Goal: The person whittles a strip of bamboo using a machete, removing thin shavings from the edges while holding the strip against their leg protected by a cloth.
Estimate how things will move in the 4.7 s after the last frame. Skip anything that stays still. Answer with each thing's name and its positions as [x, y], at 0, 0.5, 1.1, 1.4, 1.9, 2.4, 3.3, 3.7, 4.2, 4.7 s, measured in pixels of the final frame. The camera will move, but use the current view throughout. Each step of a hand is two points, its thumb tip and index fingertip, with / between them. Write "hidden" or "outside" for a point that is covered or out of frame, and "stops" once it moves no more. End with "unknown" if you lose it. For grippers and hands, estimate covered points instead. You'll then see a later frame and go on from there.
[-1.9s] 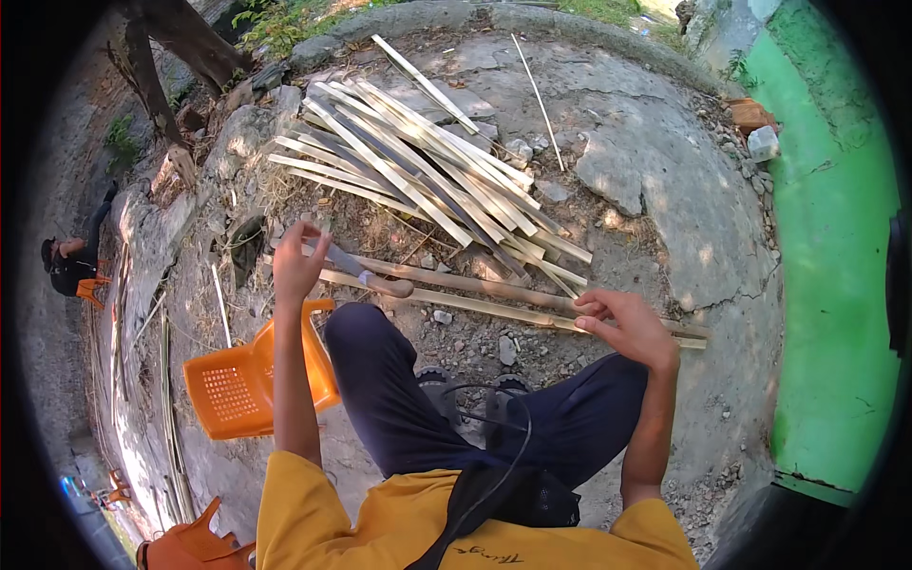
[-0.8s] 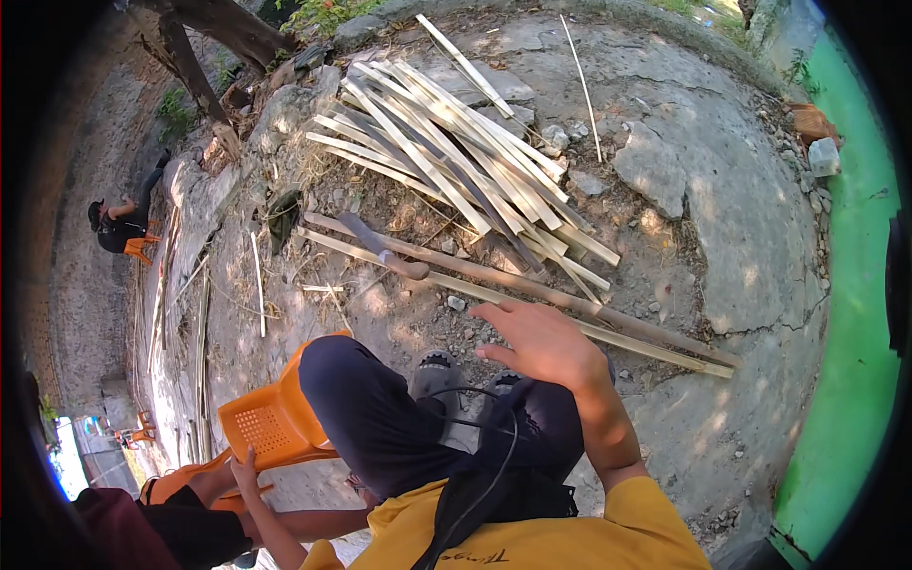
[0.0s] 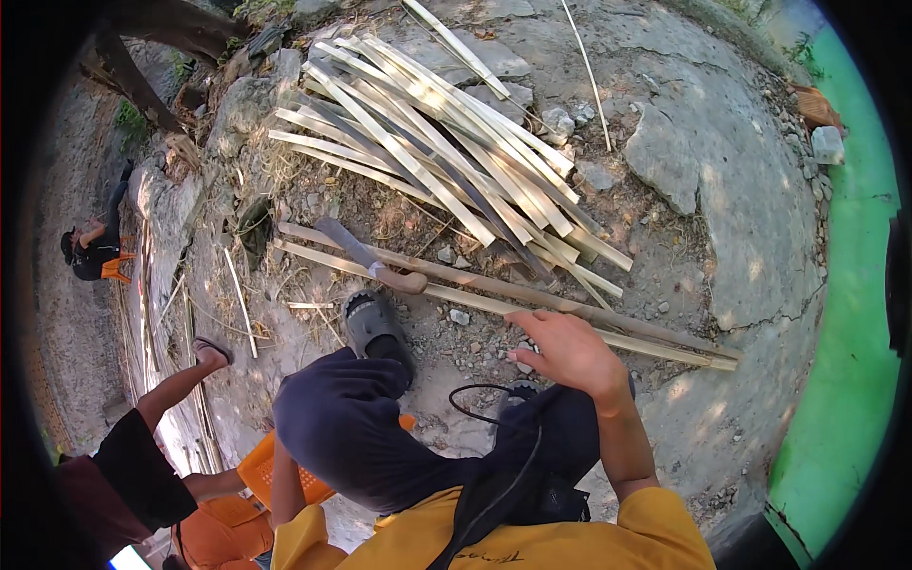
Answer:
orange plastic stool: [265, 467] [410, 426] [397, 430] [404, 428] [391, 423] stops
left hand: [321, 397]/[305, 366] [332, 362]/[326, 334] [321, 346]/[320, 321] [320, 356]/[318, 334] [246, 266]/[250, 265] [236, 369]/[220, 363] [226, 356]/[216, 353] [237, 376]/[231, 371] [174, 408]/[170, 404] [210, 345]/[207, 334]
right hand: [513, 352]/[515, 316] [570, 359]/[588, 331] [486, 419]/[525, 373] [505, 413]/[544, 371] [489, 446]/[527, 398] [484, 394]/[510, 354] [489, 369]/[515, 330] [486, 370]/[514, 334] [482, 376]/[502, 349] [513, 364]/[528, 335]

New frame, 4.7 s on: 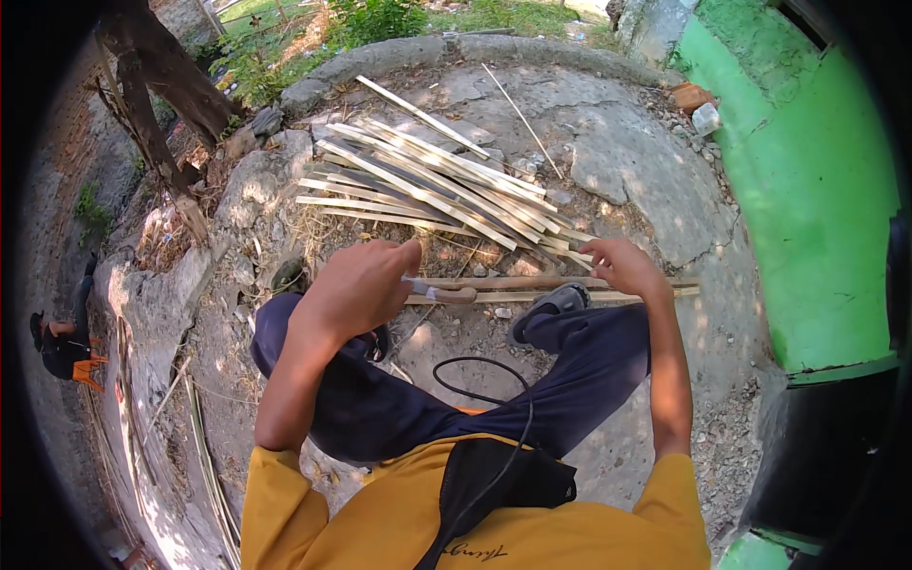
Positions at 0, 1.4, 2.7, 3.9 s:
bunch of split bamboo strips: [435, 182] [428, 179] [435, 175] [423, 166]
left hand: [406, 277]/[406, 265] [423, 289]/[416, 273] [423, 291]/[416, 274] [426, 296]/[415, 281]
right hand: [587, 264]/[585, 250] [535, 239]/[521, 243] [502, 252]/[503, 231] [501, 229]/[505, 213]

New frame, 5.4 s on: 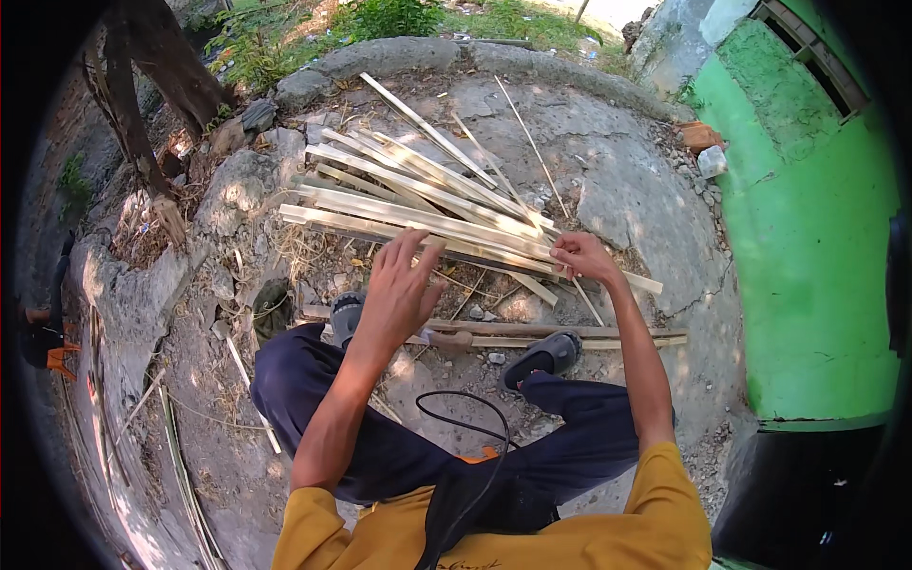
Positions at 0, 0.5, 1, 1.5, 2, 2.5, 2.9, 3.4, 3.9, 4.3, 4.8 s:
machete with wooden handle: [425, 335] [425, 335] [406, 323] [410, 326] [470, 310] [772, 350] [757, 389] [697, 300] [673, 255] [664, 259] [653, 246]
long bamboo strip: [477, 235] [397, 268] [354, 270] [401, 273] [463, 262] [452, 308] [440, 322] [237, 317] [244, 292] [258, 294] [234, 273]
left hand: [443, 281]/[443, 241] [388, 276]/[370, 267] [358, 273]/[341, 269] [392, 281]/[387, 274] [438, 286]/[434, 287] [461, 320]/[459, 313] [458, 297]/[469, 291] [267, 300]/[261, 281] [255, 299]/[246, 305] [264, 304]/[255, 301] [235, 287]/[230, 290]
right hand: [551, 247]/[557, 253] [530, 242]/[533, 233] [434, 345]/[437, 324] [433, 345]/[432, 328] [459, 314]/[478, 312] [708, 303]/[702, 312] [710, 362]/[705, 359] [677, 312]/[679, 316] [671, 309]/[674, 317] [665, 327]/[674, 335] [654, 315]/[668, 321]

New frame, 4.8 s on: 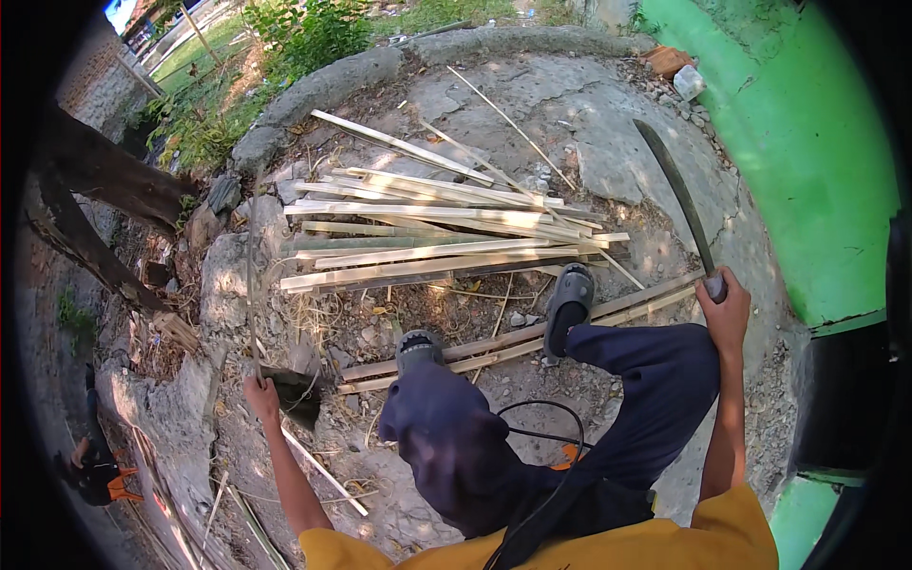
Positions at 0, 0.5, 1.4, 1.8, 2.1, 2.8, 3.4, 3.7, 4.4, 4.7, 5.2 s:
machete with wooden handle: [690, 217] [743, 238] [780, 230] [726, 284] [710, 328] [750, 317] [740, 319] [661, 328] [573, 336] [564, 353] [542, 377]
long bamboo strip: [256, 363] [225, 186] [645, 190] [624, 276] [604, 307] [641, 216] [579, 411] [592, 393] [591, 362] [588, 353] [594, 349]
dark green cloth: [294, 395] [310, 301] [683, 339] [599, 395] [619, 379] [596, 371] stops
left hand: [263, 376]/[259, 382] [255, 184]/[247, 188] [679, 258]/[629, 217] [667, 316]/[605, 294] [628, 339]/[595, 316] [678, 240]/[611, 231] [568, 419]/[562, 443] [600, 405]/[585, 413] [556, 451]/[545, 449] [555, 417]/[552, 436] [564, 401]/[565, 429]
right hand: [698, 278]/[712, 279] [717, 310]/[727, 305] [752, 252]/[754, 245] [701, 341]/[701, 324] [690, 359]/[694, 348] [723, 359]/[707, 365] [716, 392]/[709, 390] [676, 400]/[685, 385] [621, 390]/[634, 369] [618, 402]/[631, 378] [608, 415]/[622, 385]

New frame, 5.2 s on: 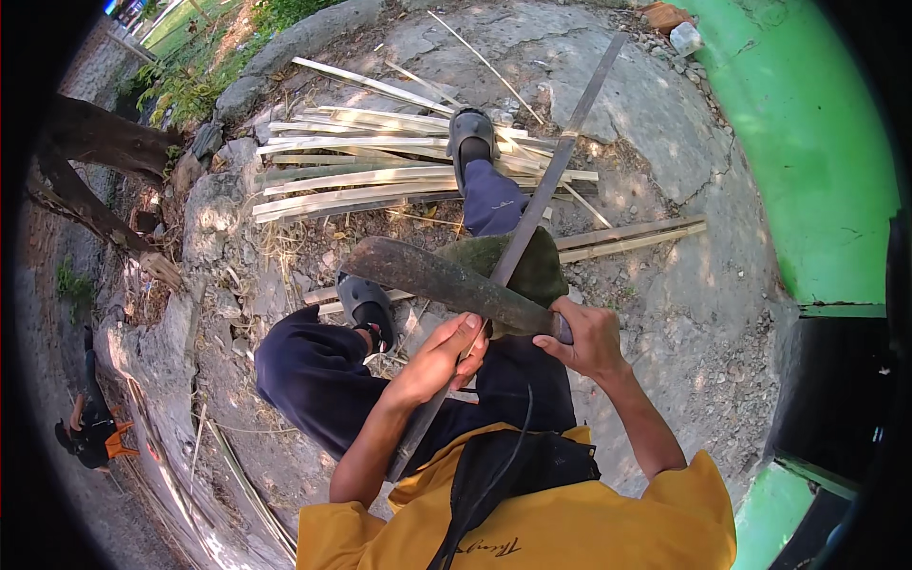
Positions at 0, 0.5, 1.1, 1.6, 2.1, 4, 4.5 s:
machete with wooden handle: [463, 289] [464, 296] [455, 296] [453, 289] [452, 284] [448, 282] [449, 277]
right hand: [530, 337]/[556, 310] [534, 342]/[559, 321] [522, 334]/[550, 315] [524, 325]/[549, 308] [523, 322]/[551, 304] stops

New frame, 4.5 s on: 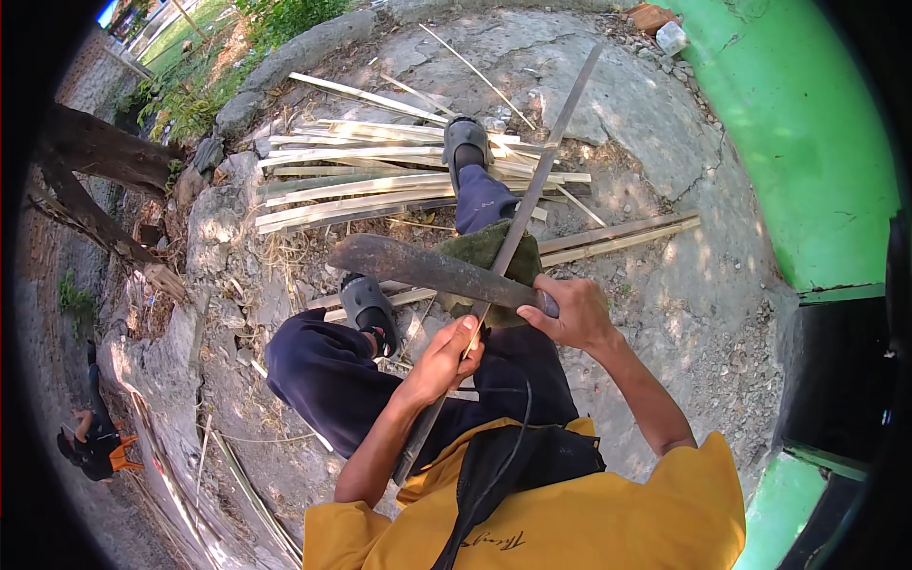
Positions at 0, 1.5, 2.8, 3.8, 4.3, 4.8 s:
machete with wooden handle: [449, 275] [468, 255] [525, 166] [472, 283] [467, 299] [464, 307]
long bamboo strip: [503, 259] [508, 264] [501, 272] [523, 277] [527, 272] [530, 274]
left hand: [471, 313]/[473, 347] [469, 316]/[470, 351] [460, 329]/[463, 363] [504, 331]/[497, 337] [502, 336]/[498, 345] [503, 334]/[504, 321]
right hand: [519, 311]/[543, 294] [533, 286]/[547, 270] [567, 219]/[579, 221] [542, 322]/[564, 302] [539, 334]/[559, 311] [531, 336]/[558, 316]

